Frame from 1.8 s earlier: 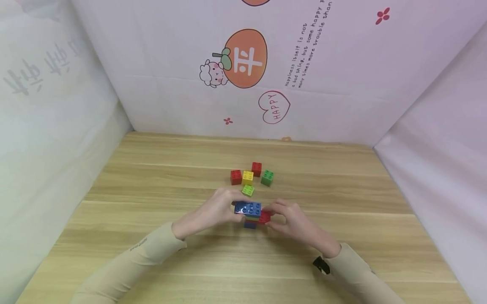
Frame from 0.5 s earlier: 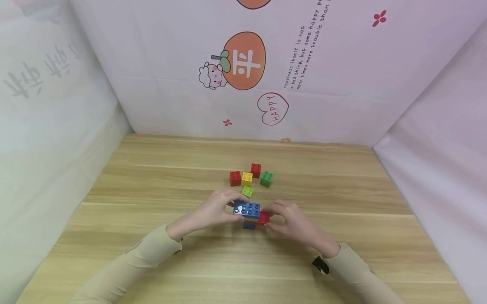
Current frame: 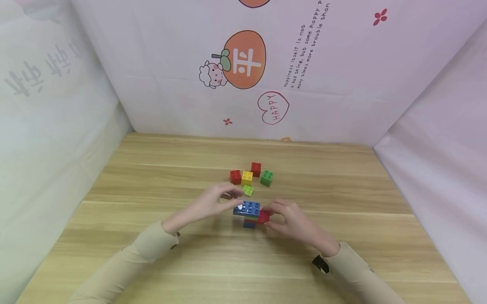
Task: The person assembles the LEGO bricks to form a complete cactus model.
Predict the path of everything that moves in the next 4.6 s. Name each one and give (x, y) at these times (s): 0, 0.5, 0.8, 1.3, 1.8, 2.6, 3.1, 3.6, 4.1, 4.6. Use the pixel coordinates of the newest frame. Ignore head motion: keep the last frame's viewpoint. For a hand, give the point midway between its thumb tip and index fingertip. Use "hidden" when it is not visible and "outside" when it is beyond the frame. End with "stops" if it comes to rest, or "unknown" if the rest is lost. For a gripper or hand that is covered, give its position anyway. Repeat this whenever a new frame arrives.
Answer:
red square LEGO brick: (236, 177) (236, 177) (236, 177) (236, 177) (236, 177) (234, 177) (230, 178) (231, 182) (230, 186) (228, 188)
left hand: (249, 200) (240, 186) (237, 181) (236, 174) (239, 175) (239, 177) (236, 178) (237, 180) (235, 186) (234, 188)

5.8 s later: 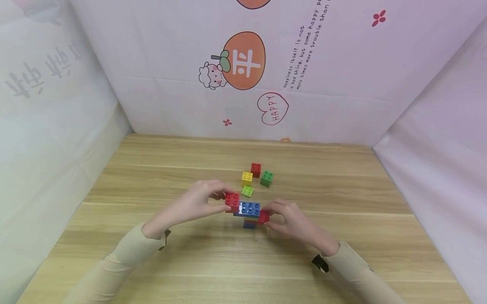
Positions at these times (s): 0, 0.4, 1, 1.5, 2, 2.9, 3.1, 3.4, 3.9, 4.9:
right hand: (267, 218) (267, 219) (265, 215) (260, 212) stops

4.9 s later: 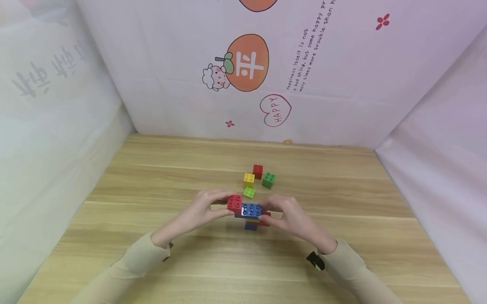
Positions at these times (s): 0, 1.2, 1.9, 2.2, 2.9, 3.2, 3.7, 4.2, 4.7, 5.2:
left hand: (241, 205) (243, 204) (245, 208) (247, 210) (251, 215) stops
right hand: (262, 214) (262, 215) (264, 215) (263, 215) (263, 212) (267, 202) (265, 194) (259, 194) (255, 195) (258, 199)

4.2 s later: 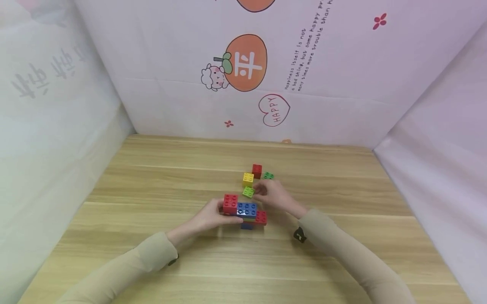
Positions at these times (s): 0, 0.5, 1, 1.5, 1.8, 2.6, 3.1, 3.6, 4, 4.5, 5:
lime green LEGO plate: (248, 193) (248, 192) (251, 195) (254, 196) (258, 197) (264, 198) (266, 205) (267, 213) stops
right hand: (258, 193) (254, 195) (257, 199) (259, 200) (263, 201) (269, 201) (272, 208) (271, 216) stops

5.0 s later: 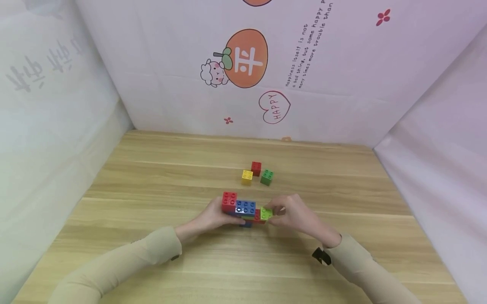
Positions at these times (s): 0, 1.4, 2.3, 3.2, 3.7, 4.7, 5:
green square LEGO brick: (266, 177) (266, 177) (267, 177) (268, 179) (269, 185) (274, 196) (277, 199)
right hand: (272, 216) (277, 191) (277, 176) (274, 177) (276, 183) (281, 195) (283, 198)

